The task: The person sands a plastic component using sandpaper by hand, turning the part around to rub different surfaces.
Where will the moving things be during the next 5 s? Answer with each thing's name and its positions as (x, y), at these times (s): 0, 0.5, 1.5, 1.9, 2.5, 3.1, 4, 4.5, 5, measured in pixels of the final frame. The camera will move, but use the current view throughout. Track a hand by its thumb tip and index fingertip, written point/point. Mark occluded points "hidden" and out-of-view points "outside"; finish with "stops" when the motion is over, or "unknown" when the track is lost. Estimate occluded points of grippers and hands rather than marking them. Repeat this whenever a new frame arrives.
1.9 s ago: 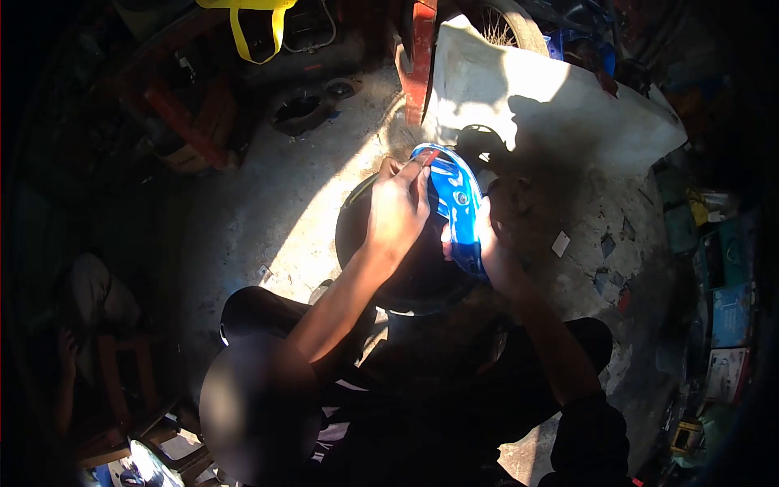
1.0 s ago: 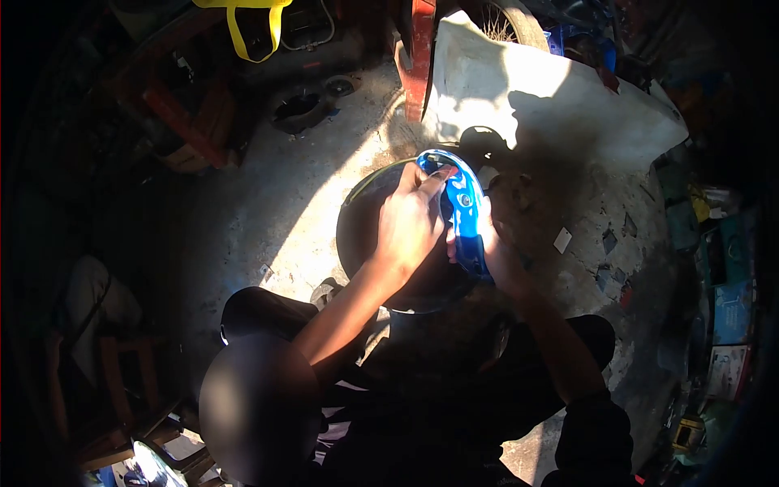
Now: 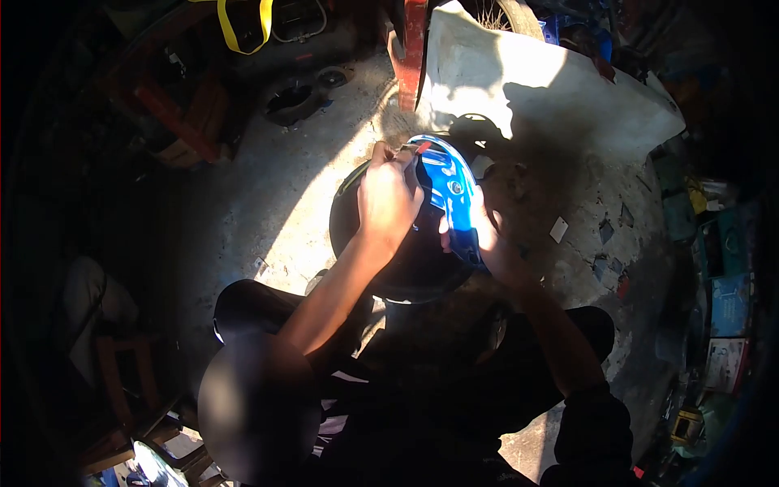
piece of red sandpaper: (421, 149) (435, 157) (437, 157) (424, 145) (424, 147) (452, 145) (430, 147) (422, 155) (425, 164)
left hand: (407, 169)/(414, 149) (419, 177)/(425, 159) (429, 178)/(434, 166) (417, 161)/(418, 153) (422, 163)/(422, 148) (446, 176)/(457, 149) (435, 163)/(430, 154) (431, 175)/(425, 166) (439, 187)/(435, 166)
right hand: (479, 191)/(446, 223) (478, 192)/(447, 224) (478, 189)/(446, 227) (488, 181)/(449, 218) (493, 179)/(446, 210) (451, 217)/(447, 225) (445, 228)/(446, 239) (446, 224)/(442, 234) (478, 191)/(458, 199)

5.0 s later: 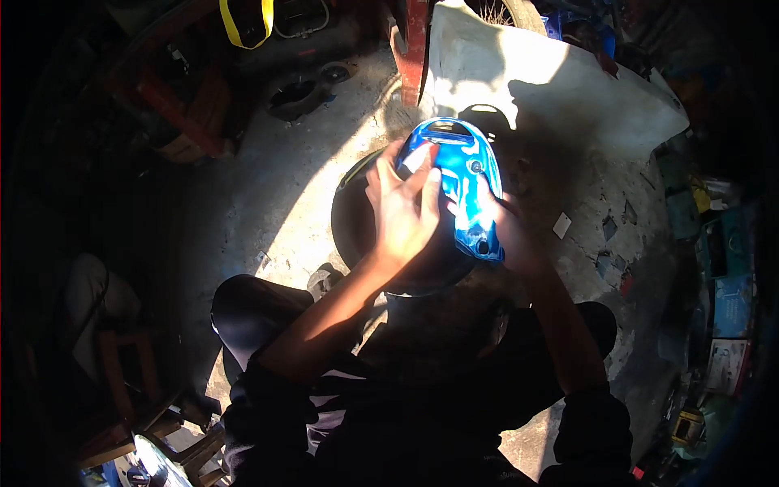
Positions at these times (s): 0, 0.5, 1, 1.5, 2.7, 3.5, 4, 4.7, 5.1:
glossy blue plastic cover: (460, 180) (464, 173) (462, 168) (471, 172) (481, 151) (473, 130) (459, 121) (469, 122) (468, 134)
piece of red sandpaper: (426, 155) (414, 133) (433, 142) (464, 155) (453, 91) (443, 72) (494, 104) (424, 62) (439, 88)
left hand: (440, 177)/(435, 157) (424, 154)/(421, 141) (436, 160)/(438, 150) (461, 177)/(465, 158) (475, 94)/(458, 107) (451, 95)/(440, 73) (489, 168)/(495, 113) (429, 115)/(427, 70) (421, 136)/(437, 85)
right hand: (479, 182)/(459, 190) (499, 168)/(468, 182) (499, 167)/(473, 177) (501, 162)/(477, 172) (498, 132)/(476, 155) (490, 113)/(459, 130) (503, 118)/(478, 141) (476, 158)/(461, 147) (477, 155)/(458, 155)

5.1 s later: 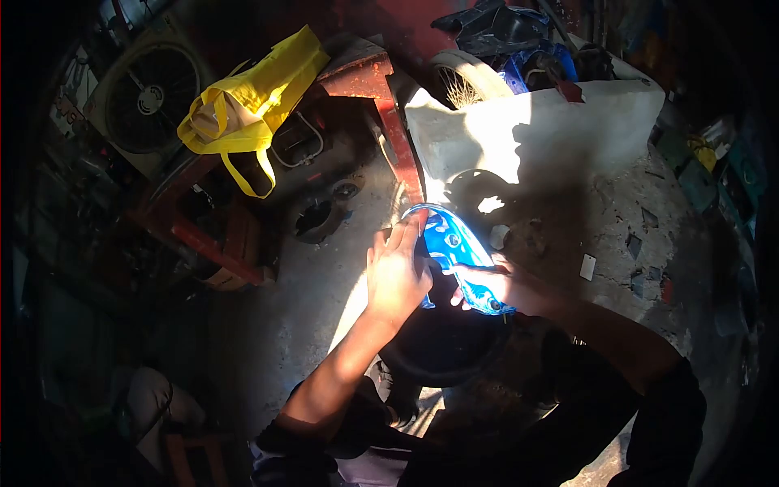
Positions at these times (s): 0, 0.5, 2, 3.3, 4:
glossy blue plastic cover: (450, 253) (459, 263) (457, 256) (442, 240) (461, 263)
piece of red sandpaper: (417, 219) (429, 229) (432, 229) (403, 214) (436, 237)
left hand: (416, 265)/(415, 217) (422, 264)/(436, 228) (433, 260)/(436, 231) (399, 243)/(403, 220) (436, 264)/(439, 240)
right hand: (459, 272)/(449, 271) (460, 294)/(454, 293) (465, 284)/(467, 287) (451, 267)/(454, 273) (471, 292)/(473, 295)

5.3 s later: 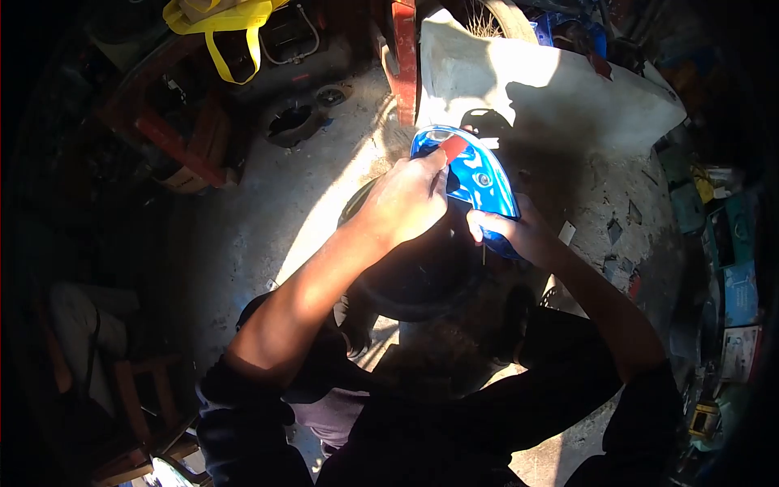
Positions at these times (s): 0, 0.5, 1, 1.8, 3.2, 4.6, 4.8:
piece of red sandpaper: (452, 147) (432, 132) (452, 146) (427, 127) (432, 138) (444, 128) (440, 128)
left hand: (448, 174)/(455, 149) (434, 151)/(428, 147) (460, 162)/(447, 160) (442, 148)/(435, 150) (444, 152)/(441, 161) (453, 146)/(447, 147) (450, 146)/(451, 144)

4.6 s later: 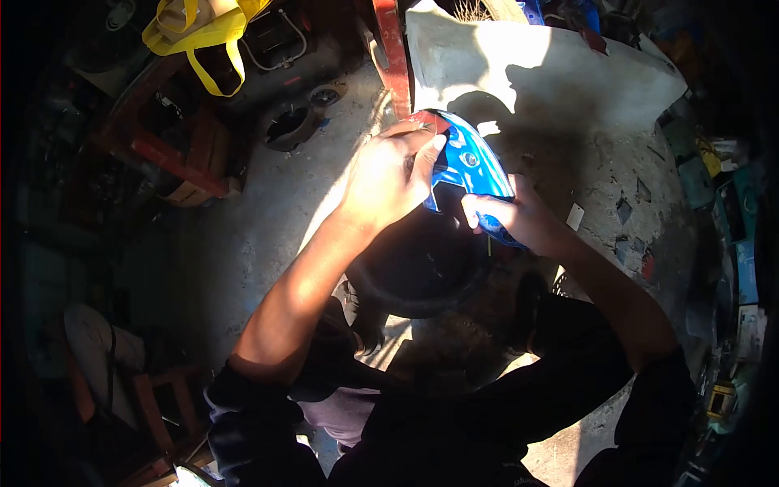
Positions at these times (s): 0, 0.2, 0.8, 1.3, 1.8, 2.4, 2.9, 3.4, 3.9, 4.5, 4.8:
glossy blue plastic cover: (463, 169) (459, 169) (467, 157) (476, 155) (472, 163) (470, 158) (471, 156) (468, 159) (465, 153) (475, 151) (473, 153)
piece of red sandpaper: (430, 122) (426, 123) (425, 117) (436, 120) (438, 123) (432, 121) (444, 125) (435, 117) (414, 108) (445, 117) (445, 115)
left hand: (440, 140)/(436, 141) (437, 140)/(439, 138) (436, 139)/(441, 135) (442, 146)/(444, 143) (451, 144)/(449, 144) (439, 143)/(438, 136) (453, 146)/(456, 135) (443, 140)/(443, 134) (429, 130)/(428, 126) (455, 138)/(458, 124) (447, 141)/(452, 132)
right hand: (469, 201)/(468, 205) (470, 202)/(466, 208) (487, 196)/(480, 197) (491, 194)/(486, 193) (476, 198)/(469, 200) (472, 191)/(466, 190) (473, 190)/(466, 189) (469, 193)/(460, 194) (467, 190)/(460, 186) (472, 186)/(467, 192) (471, 191)/(465, 195)

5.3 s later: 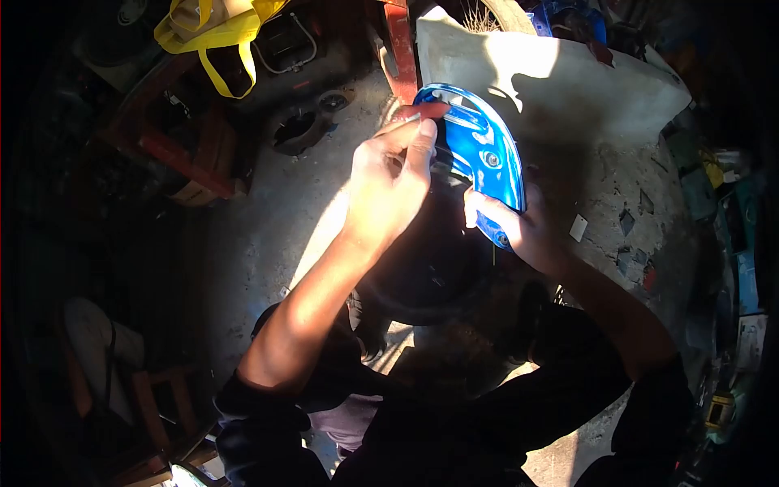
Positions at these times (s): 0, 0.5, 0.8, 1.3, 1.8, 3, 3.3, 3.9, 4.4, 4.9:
piece of red sandpaper: (426, 111) (422, 107) (439, 115) (432, 108) (424, 103) (467, 130) (449, 118) (425, 109) (457, 125) (451, 123)
left hand: (432, 123)/(442, 128) (430, 121)/(437, 121) (448, 131)/(452, 125) (436, 133)/(440, 124) (429, 122)/(429, 110) (472, 157)/(475, 132) (457, 144)/(456, 120) (433, 128)/(430, 127) (462, 146)/(464, 139) (457, 148)/(462, 138)

